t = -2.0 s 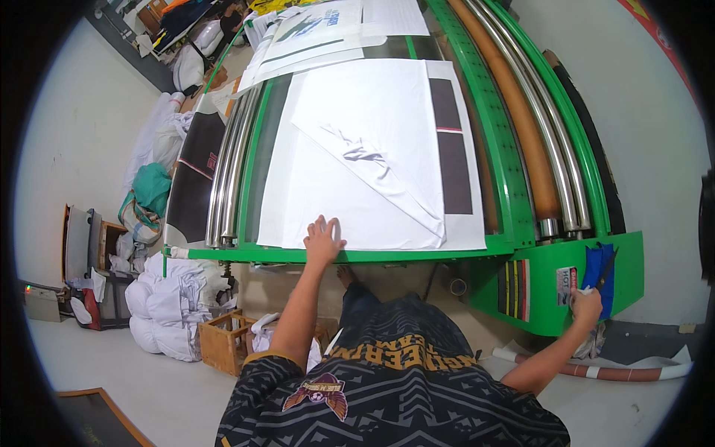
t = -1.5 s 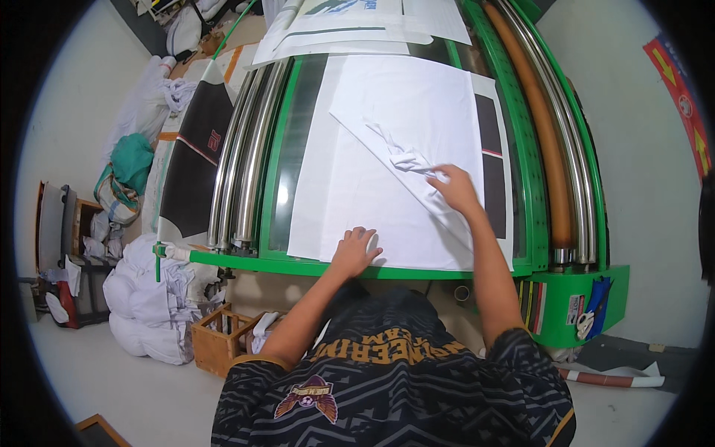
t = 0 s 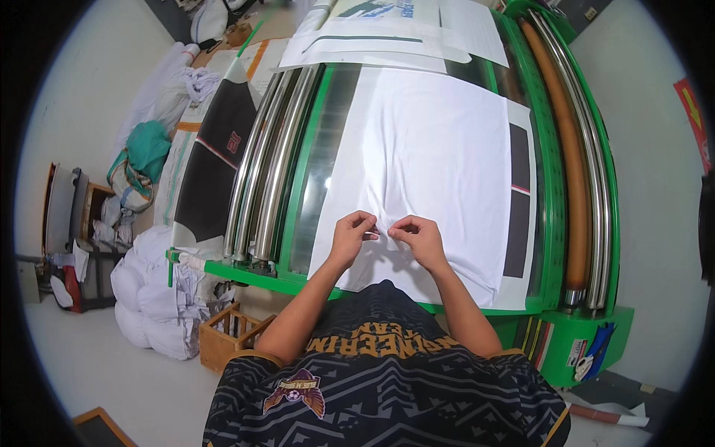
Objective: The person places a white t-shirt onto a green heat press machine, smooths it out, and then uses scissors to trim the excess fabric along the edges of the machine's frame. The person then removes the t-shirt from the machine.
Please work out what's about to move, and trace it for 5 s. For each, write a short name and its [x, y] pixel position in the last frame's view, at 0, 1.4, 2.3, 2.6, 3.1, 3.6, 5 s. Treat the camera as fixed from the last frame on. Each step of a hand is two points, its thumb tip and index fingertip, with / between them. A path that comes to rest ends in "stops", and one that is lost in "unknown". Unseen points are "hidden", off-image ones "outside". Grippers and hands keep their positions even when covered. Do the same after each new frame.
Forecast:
small white fabric piece: hidden [284, 239] [224, 230] [179, 275] [176, 273] [238, 268] hidden
large white shirt fabric: [430, 184] [395, 186] [436, 196] [429, 196] [426, 194] [423, 195] [261, 341]
left hand: [374, 217]/[376, 222] [318, 242]/[295, 226] [138, 289]/[132, 274] [134, 287]/[129, 272] [109, 299]/[105, 294] [224, 274]/[210, 270] outside
right hand: [393, 230]/[393, 230] [440, 209]/[444, 196] [505, 207]/[505, 207] [484, 216]/[486, 217] [461, 222]/[468, 219] [453, 224]/[467, 221] [481, 267]/[496, 259]

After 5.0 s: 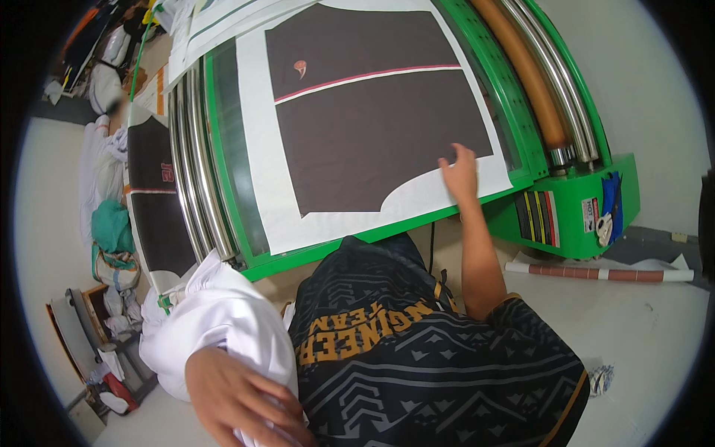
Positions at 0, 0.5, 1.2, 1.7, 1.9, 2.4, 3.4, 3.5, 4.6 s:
large white shirt fabric: [229, 330] [307, 322] stops
transfer paper with dark jersey print and orange logo: [369, 112] [375, 108] [371, 107] [379, 65] [394, 6] [403, 127] [372, 101] [371, 101] [377, 120]
left hand: outside [288, 234]/[266, 232] [282, 227]/[269, 231] [143, 158]/[151, 149] [38, 218]/[38, 186] [217, 363]/[189, 335] [281, 244]/[276, 243] [281, 243]/[276, 243] unknown
right hand: [445, 162]/[458, 147] [494, 182]/[510, 179] [504, 130]/[504, 123] [583, 58]/[573, 51] [677, 95]/[665, 70] [612, 207]/[607, 186] [501, 189]/[506, 182] [501, 189]/[506, 182] [352, 108]/[347, 86]

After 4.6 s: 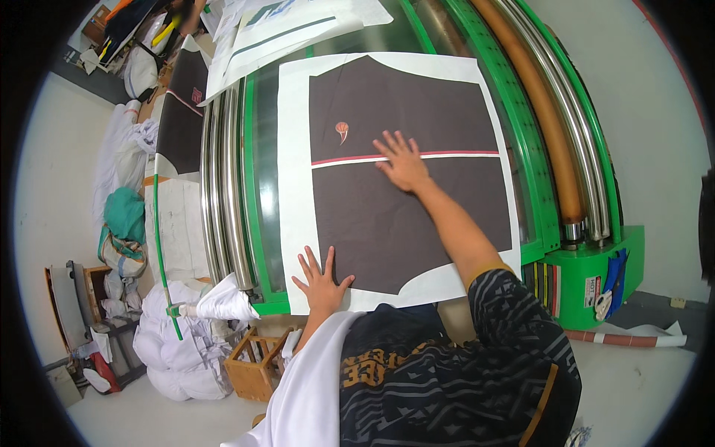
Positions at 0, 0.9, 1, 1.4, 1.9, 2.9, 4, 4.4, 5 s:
transfer paper with dark jersey print and orange logo: [402, 173] [419, 162] [425, 157] [443, 152] [391, 146] [372, 172] [366, 183] [388, 150] [398, 149]
right hand: [381, 164]/[379, 140] [422, 219]/[422, 193] [430, 216]/[430, 190] [437, 212]/[447, 186] [381, 207]/[390, 180] [401, 220]/[401, 186] [433, 218]/[429, 178] [413, 228]/[432, 189] [455, 214]/[464, 173]

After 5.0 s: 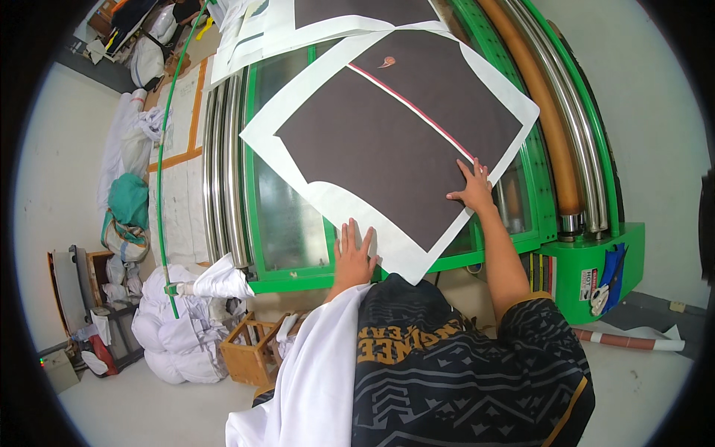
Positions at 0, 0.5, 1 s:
transfer paper with dark jersey print and orange logo: [393, 134] [399, 151] [415, 147]
left hand: [377, 257]/[372, 228] [372, 253]/[369, 236] [334, 244]/[323, 218]
right hand: [450, 200]/[460, 161] [459, 203]/[471, 173] [448, 213]/[467, 181]

